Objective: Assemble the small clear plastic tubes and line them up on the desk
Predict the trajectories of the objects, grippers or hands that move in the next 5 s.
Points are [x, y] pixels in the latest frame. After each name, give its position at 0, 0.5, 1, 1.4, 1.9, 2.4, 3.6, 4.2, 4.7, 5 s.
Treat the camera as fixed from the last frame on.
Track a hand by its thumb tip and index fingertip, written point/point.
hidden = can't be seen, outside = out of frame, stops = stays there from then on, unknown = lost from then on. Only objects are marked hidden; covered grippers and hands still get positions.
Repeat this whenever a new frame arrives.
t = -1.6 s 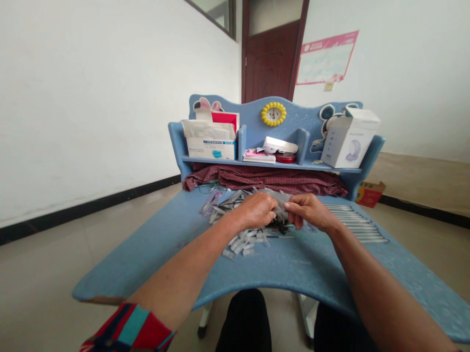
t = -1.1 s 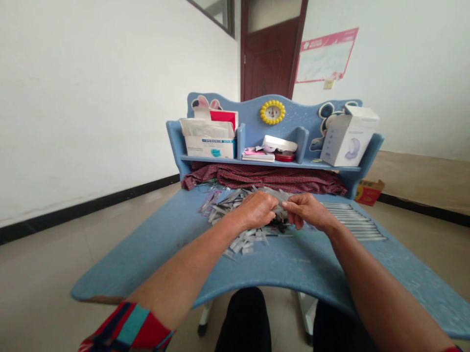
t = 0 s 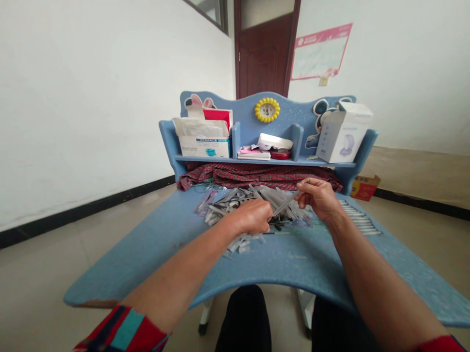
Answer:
clear plastic pen tube: [286, 202] [288, 201] [289, 200] [290, 198] [290, 200] [290, 212] [288, 212] [291, 193] [329, 206] [342, 220]
left hand: [266, 228]/[264, 229] [262, 228]/[265, 232] [268, 214]/[270, 217] [271, 211]/[272, 212] [276, 212]/[276, 214] [279, 231]/[282, 233] [280, 239]/[280, 236] [280, 211]/[276, 213] [285, 217]/[278, 222] [282, 222]/[276, 226]
right hand: [296, 186]/[300, 188] [298, 185]/[302, 188] [300, 184]/[305, 186] [299, 184]/[303, 186] [297, 184]/[300, 188] [287, 204]/[290, 204] [281, 206]/[285, 208] [295, 190]/[285, 185] [336, 208]/[327, 209] [355, 221]/[346, 221]

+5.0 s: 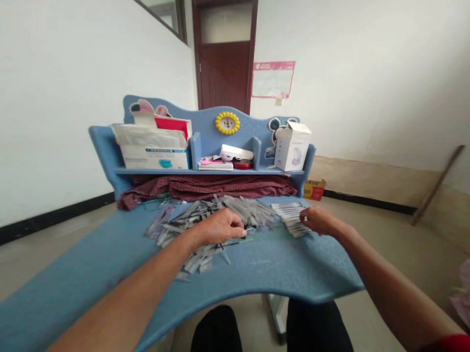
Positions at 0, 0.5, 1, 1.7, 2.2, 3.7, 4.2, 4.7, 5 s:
clear plastic pen tube: [297, 224] [300, 229] [309, 231] stops
clear plastic pen tube: hidden hidden hidden hidden [250, 225] [259, 213] [262, 239] [260, 226] [258, 227]
left hand: [245, 235]/[240, 240] [232, 233]/[231, 236] [219, 245]/[225, 248] [224, 255]/[228, 260] [241, 235]/[245, 239] [258, 237]/[265, 247] [260, 243]/[268, 251] [253, 231]/[259, 236] [252, 231]/[261, 231]
right hand: [307, 223]/[302, 224] [307, 226]/[301, 227] [258, 235]/[256, 235] [231, 226]/[235, 234] [247, 220]/[251, 228] [261, 208]/[260, 214] [260, 216]/[263, 221] [257, 221]/[258, 228] [257, 224]/[259, 232]

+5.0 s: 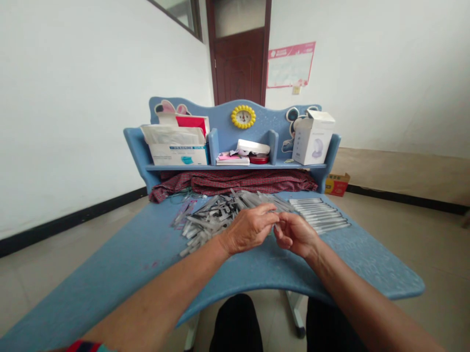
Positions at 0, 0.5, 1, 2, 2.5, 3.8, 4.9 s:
clear plastic pen tube: [276, 221] [262, 206] [254, 206] [261, 218] [266, 222] stops
left hand: [270, 225]/[279, 225] [268, 206]/[273, 205] [263, 200]/[265, 196] [272, 212]/[273, 210] [276, 219]/[276, 217] stops
right hand: [275, 218]/[278, 226] [276, 213]/[275, 222] [265, 233]/[265, 236] [277, 199]/[275, 200] [274, 207]/[273, 206] stops

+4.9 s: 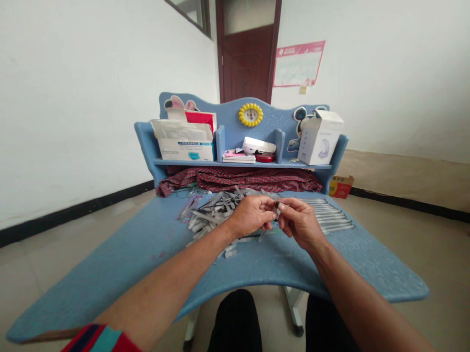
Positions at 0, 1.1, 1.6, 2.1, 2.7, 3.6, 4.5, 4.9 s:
clear plastic pen tube: [270, 219] [278, 214] [278, 219] [276, 217] [275, 217] [276, 220] [276, 216] [279, 211]
left hand: [278, 217]/[279, 214] [277, 227]/[272, 230] [274, 231]/[268, 235] [270, 228]/[267, 234] [271, 229]/[267, 233] [271, 229]/[266, 233] [274, 224]/[269, 226] [271, 222]/[269, 227]
right hand: [280, 206]/[277, 206] [283, 213]/[279, 213] [281, 218]/[292, 229] [278, 218]/[286, 226] [277, 217]/[287, 228] [277, 221]/[283, 228] [277, 216]/[292, 231] [284, 206]/[291, 220]

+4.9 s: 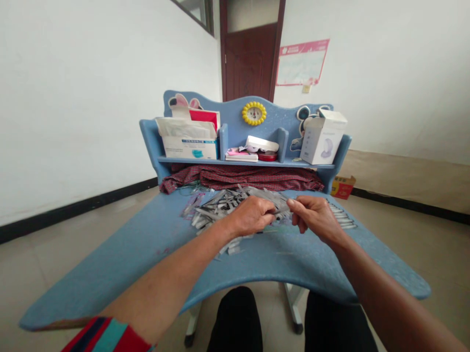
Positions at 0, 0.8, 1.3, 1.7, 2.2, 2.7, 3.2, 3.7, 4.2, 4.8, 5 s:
clear plastic pen tube: [282, 208] [281, 220] [281, 222] [284, 215] [285, 214] [289, 205] [291, 205] [290, 208] [290, 206] stops
left hand: [273, 219]/[271, 224] [246, 232]/[250, 240] [252, 232]/[255, 237] [260, 230]/[262, 233] [266, 226]/[266, 227] [273, 210]/[272, 213] [278, 209]/[276, 212] [279, 211]/[276, 216] [277, 208]/[275, 214] [276, 201]/[270, 217] [277, 201]/[271, 215]
right hand: [287, 204]/[293, 218] [292, 205]/[294, 210] [291, 206]/[293, 211] [298, 202]/[300, 206] [298, 203]/[299, 206] [305, 200]/[306, 202] [306, 202]/[307, 203] [303, 204]/[304, 206] [304, 202]/[304, 203] stops

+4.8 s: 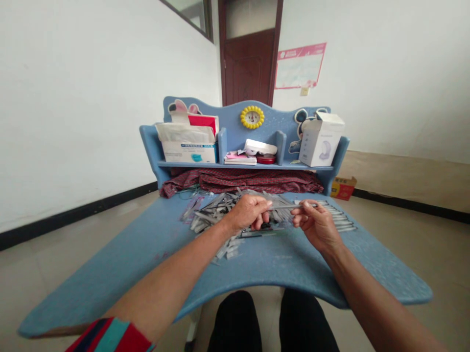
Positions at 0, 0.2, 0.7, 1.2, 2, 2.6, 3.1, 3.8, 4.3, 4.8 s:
clear plastic pen tube: [286, 207] [287, 207] [288, 206] [283, 207] [332, 232] [335, 235] [341, 234] stops
left hand: [274, 204]/[269, 220] [274, 205]/[269, 218] [274, 212]/[274, 205] [270, 208]/[270, 205] [277, 225]/[273, 229] [267, 220]/[266, 225] [248, 233]/[250, 239] [254, 229]/[256, 234] [259, 235]/[262, 239] [263, 237]/[263, 241]
right hand: [304, 205]/[304, 205] [304, 206]/[304, 204] [302, 210]/[305, 206] [290, 213]/[290, 211] [345, 233]/[338, 234] [344, 235]/[340, 239] [306, 244]/[303, 244] [268, 216]/[272, 216] [263, 212]/[268, 213] [277, 199]/[278, 200]

